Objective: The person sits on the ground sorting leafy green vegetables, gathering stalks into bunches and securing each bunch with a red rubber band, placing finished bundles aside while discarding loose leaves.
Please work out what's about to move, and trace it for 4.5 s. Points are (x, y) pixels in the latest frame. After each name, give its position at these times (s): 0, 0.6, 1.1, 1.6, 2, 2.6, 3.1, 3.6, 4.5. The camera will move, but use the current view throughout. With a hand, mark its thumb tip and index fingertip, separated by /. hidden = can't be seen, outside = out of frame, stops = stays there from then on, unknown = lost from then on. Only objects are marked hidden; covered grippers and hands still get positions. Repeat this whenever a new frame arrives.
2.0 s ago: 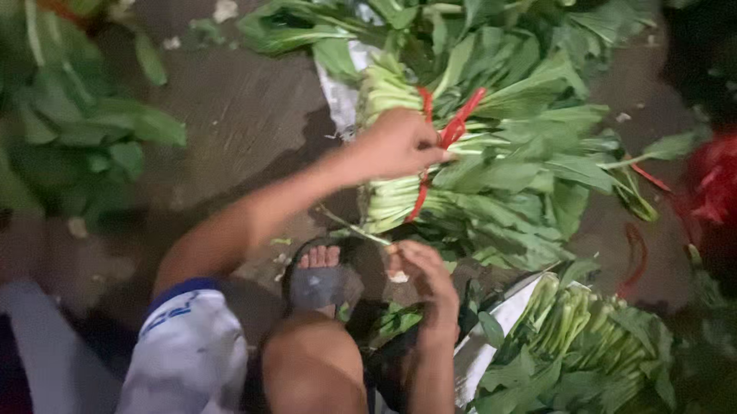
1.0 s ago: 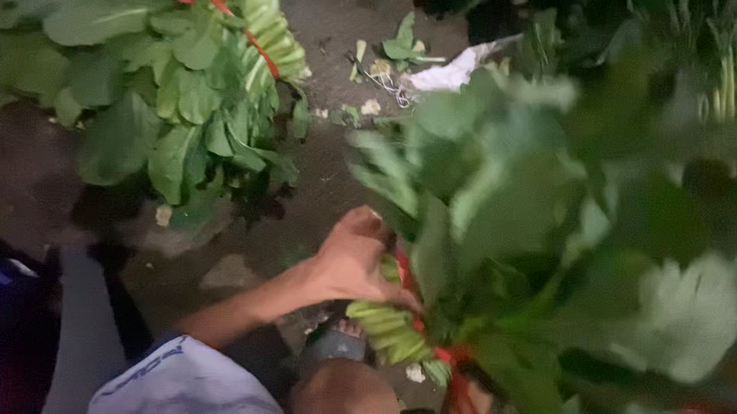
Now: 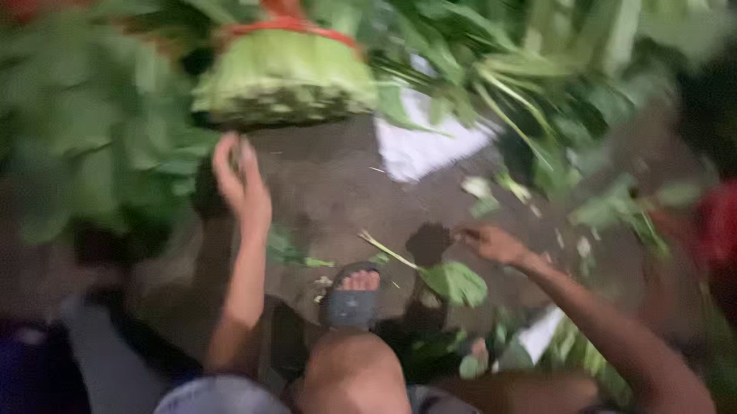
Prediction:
long red plastic ribbon: hidden (671, 252) (674, 253) (632, 306) (442, 309) (531, 370) (513, 344) (490, 346) (510, 361)
left hand: (246, 151)/(233, 137) (353, 272)/(350, 266) (337, 297)/(339, 287) (364, 303)/(360, 297) (386, 283)/(386, 269) (446, 328)/(446, 318) (471, 316)/(469, 311) (483, 305)/(490, 296) (481, 315)/(482, 310)
right hand: (455, 236)/(448, 229) (578, 317)/(580, 307) (636, 238)/(647, 223) (578, 248)/(584, 242) (384, 336)/(375, 315) (476, 340)/(477, 319) (517, 326)/(510, 313) (474, 320)/(473, 306) (515, 326)/(511, 319)

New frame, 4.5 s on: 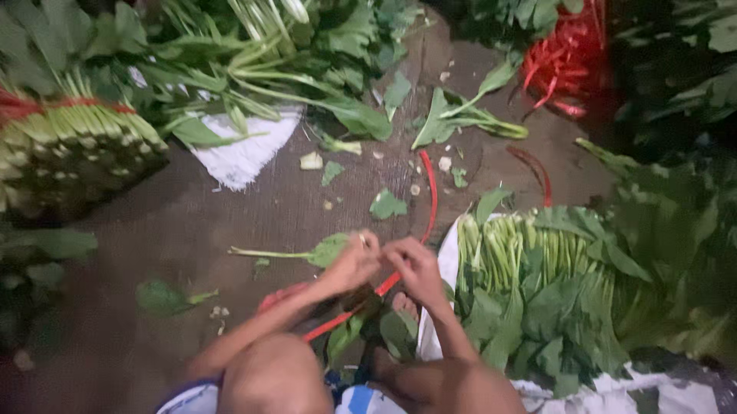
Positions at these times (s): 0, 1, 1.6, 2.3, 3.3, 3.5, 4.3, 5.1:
long red plastic ribbon: (389, 282) (391, 253) (391, 261) (382, 277) (389, 272) (399, 272) (394, 267) (404, 271)
left hand: (378, 263)/(375, 258) (377, 274)/(379, 265) (375, 253)/(376, 252) (363, 283)/(365, 276) (349, 261)/(354, 263) (352, 264)/(353, 259) (363, 278)/(369, 279) (354, 299)/(353, 302)
right hand: (393, 252)/(390, 249) (381, 273)/(374, 271) (382, 268)/(388, 252) (374, 275)/(371, 269) (365, 267)/(363, 254) (365, 265)/(363, 261) (405, 255)/(403, 253) (376, 288)/(358, 284)

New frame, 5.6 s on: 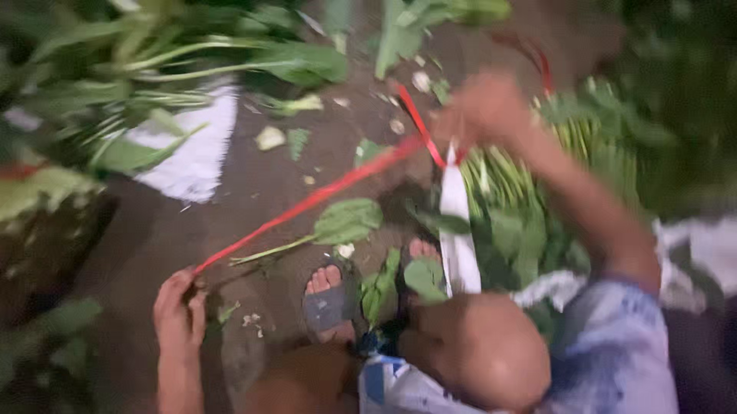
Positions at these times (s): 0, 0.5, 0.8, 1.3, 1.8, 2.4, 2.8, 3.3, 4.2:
long red plastic ribbon: (328, 193) (337, 154) (346, 115) stops
pile of loose leafy stalks: (547, 201) (547, 201) (547, 201) (547, 201) (615, 207) (557, 236) (644, 218) (596, 244) (589, 251)
left hand: (188, 279)/(186, 279) (215, 283)/(193, 279) (220, 219)/(199, 210) (544, 119)/(532, 105) (516, 149)/(512, 129) (450, 211)/(445, 199) (564, 131)/(551, 120) (486, 199)/(477, 193) (517, 205)/(487, 202)
right hand: (442, 119)/(458, 111) (501, 105)/(512, 95) (495, 233)/(480, 223) (481, 205)/(438, 199) (471, 215)/(428, 207) (466, 268)/(436, 255) (475, 250)/(453, 239) (480, 274)/(453, 263) (480, 275)/(454, 264)

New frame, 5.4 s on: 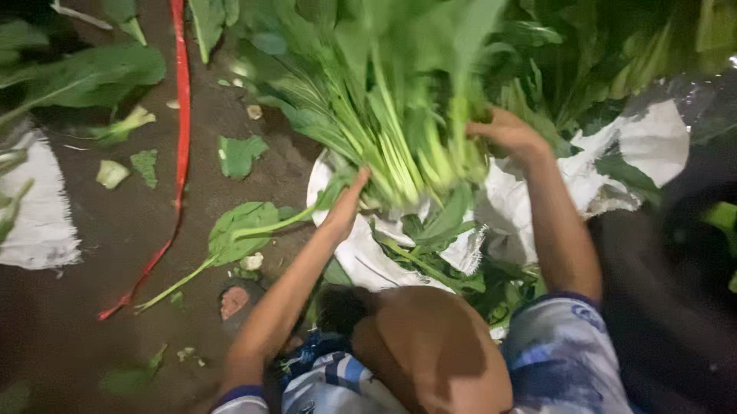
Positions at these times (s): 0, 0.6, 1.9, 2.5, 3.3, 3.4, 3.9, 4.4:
bunch of pale-stemmed darker greens: hidden hidden (417, 105) (566, 72) (292, 167) (290, 169) (300, 157) (271, 169)
small leaf with pale stalk: (305, 209) (361, 238) (311, 290) hidden hidden hidden hidden hidden
left hand: (362, 173)/(364, 164) (374, 263)/(363, 275) (336, 226)/(321, 237) (343, 226)/(352, 206) (333, 226)/(336, 212) (333, 229)/(336, 214) (343, 218)/(354, 205) (312, 229)/(327, 203)
right hand: (468, 138)/(481, 116) (413, 172)/(429, 139) (410, 139)/(396, 141) (519, 166)/(518, 145) (399, 188)/(409, 163) (402, 187)/(403, 167) (341, 246)/(342, 200) (362, 206)/(372, 177)

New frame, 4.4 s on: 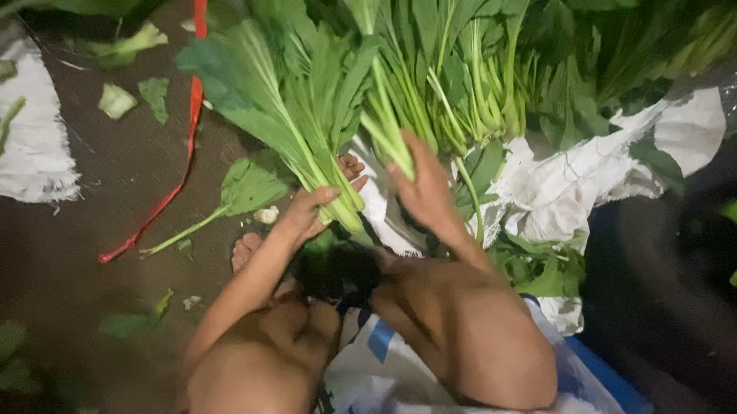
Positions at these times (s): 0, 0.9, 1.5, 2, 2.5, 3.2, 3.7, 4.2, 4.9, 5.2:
bunch of pale-stemmed darker greens: (297, 121) (281, 120) (298, 84) (391, 135) (40, 129) (75, 145) (114, 163) stops
bunch of pale-stemmed lighter greens: hidden hidden hidden hidden hidden (340, 62) (340, 62) (370, 74) (351, 27) (302, 87)
left hand: (332, 190)/(348, 165) (303, 195)/(337, 167) (353, 184)/(356, 164) (337, 162)/(325, 119) (182, 153)/(177, 145) (172, 181)/(174, 184) (197, 233)/(191, 220) (257, 184)/(256, 175) (343, 117)/(356, 121) (346, 141)/(359, 137)
right hand: (387, 172)/(399, 141) (429, 132)/(433, 120) (359, 192)/(363, 149) (357, 183)/(359, 146) (171, 189)/(131, 121) (190, 206)/(211, 153) (224, 155)/(207, 145) (384, 161)/(425, 126) (378, 135)/(386, 102) (333, 186)/(343, 135)

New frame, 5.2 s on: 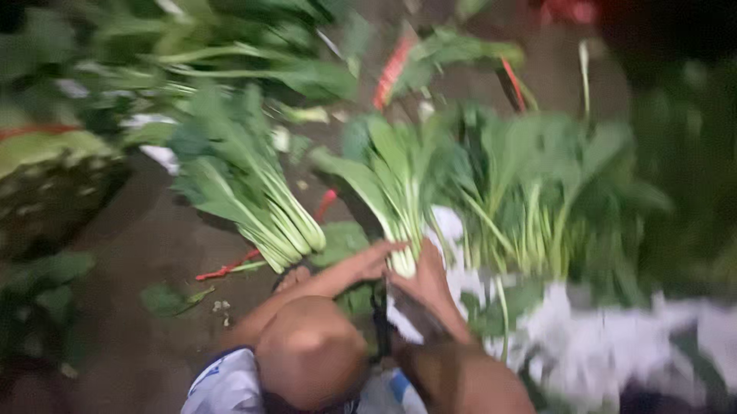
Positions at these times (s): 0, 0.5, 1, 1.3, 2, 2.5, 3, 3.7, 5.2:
bunch of pale-stemmed lighter greens: (397, 190) (381, 195) (366, 195) (326, 180) (366, 210) (374, 218) (382, 216) (391, 205) (381, 170)
thin leafy stalk: hidden (435, 219) (431, 201) (430, 236) (545, 348) (545, 348) (545, 348) (545, 348) hidden
left hand: (410, 241)/(420, 242) (375, 257)/(398, 247) (350, 253)/(376, 243) (313, 242)/(343, 225) (354, 265)/(379, 260) (368, 266)/(393, 272) (378, 264)/(401, 268) (389, 244)/(411, 249) (389, 210)/(420, 214)
right hand: (388, 272)/(411, 234) (439, 266)/(440, 256) (425, 230)/(441, 221) (437, 292)/(444, 282) (463, 273)/(479, 267) (447, 288)/(439, 280) (447, 272)/(446, 262) (426, 273)/(429, 271) (383, 299)/(381, 303)

